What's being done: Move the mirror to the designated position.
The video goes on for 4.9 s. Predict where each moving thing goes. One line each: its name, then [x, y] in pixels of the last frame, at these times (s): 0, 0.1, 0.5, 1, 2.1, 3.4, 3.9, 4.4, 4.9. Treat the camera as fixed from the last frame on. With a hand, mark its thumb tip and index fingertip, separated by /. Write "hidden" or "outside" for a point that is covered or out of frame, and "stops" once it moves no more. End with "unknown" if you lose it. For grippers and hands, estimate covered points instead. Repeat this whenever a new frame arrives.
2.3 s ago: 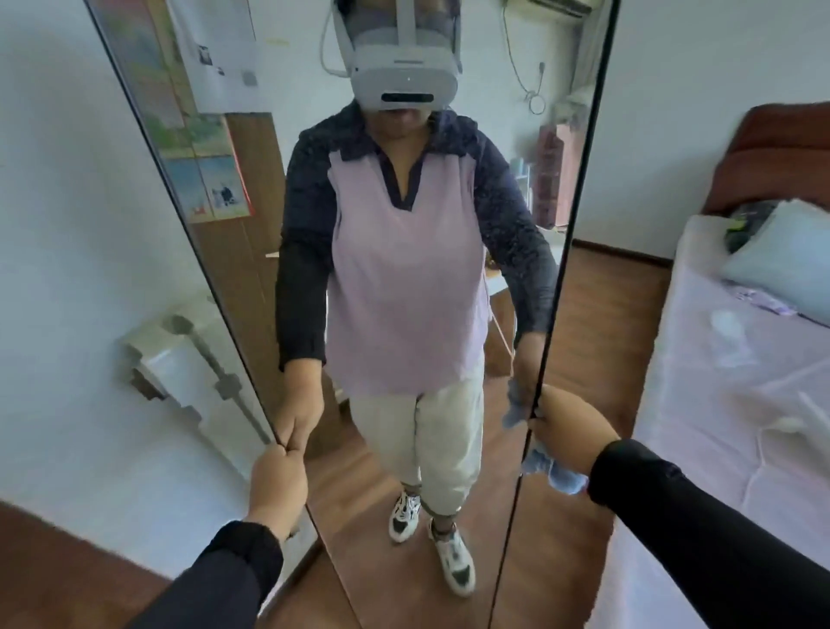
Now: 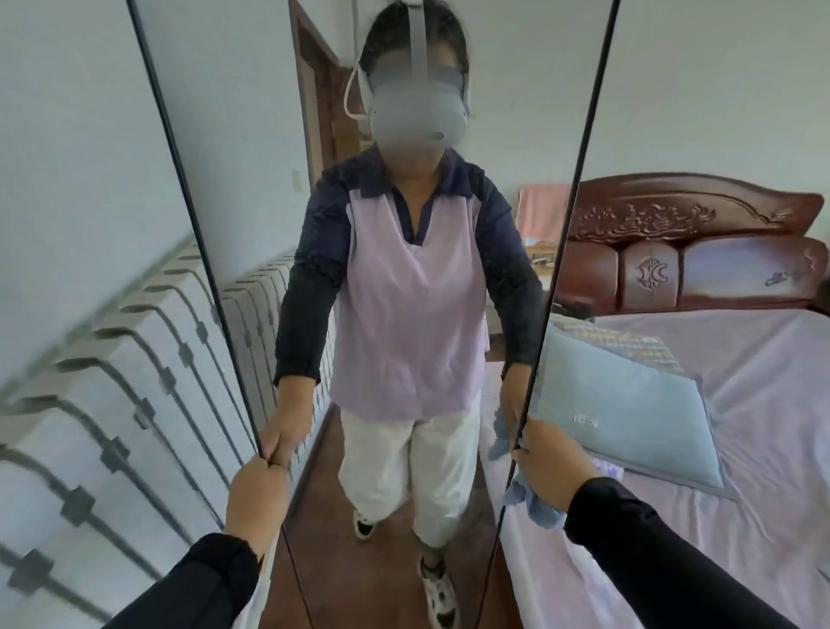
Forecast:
full-length mirror with thin black frame: [389, 305] [391, 285] [392, 237] [392, 206] [379, 193] [387, 200] stops
light blue cloth: [532, 498] [526, 452] [497, 352] [469, 288] [432, 251] stops
right hand: [522, 455]/[517, 448] [519, 416]/[517, 412] [490, 320]/[488, 319] [463, 273]/[459, 267] [429, 235]/[430, 236] stops

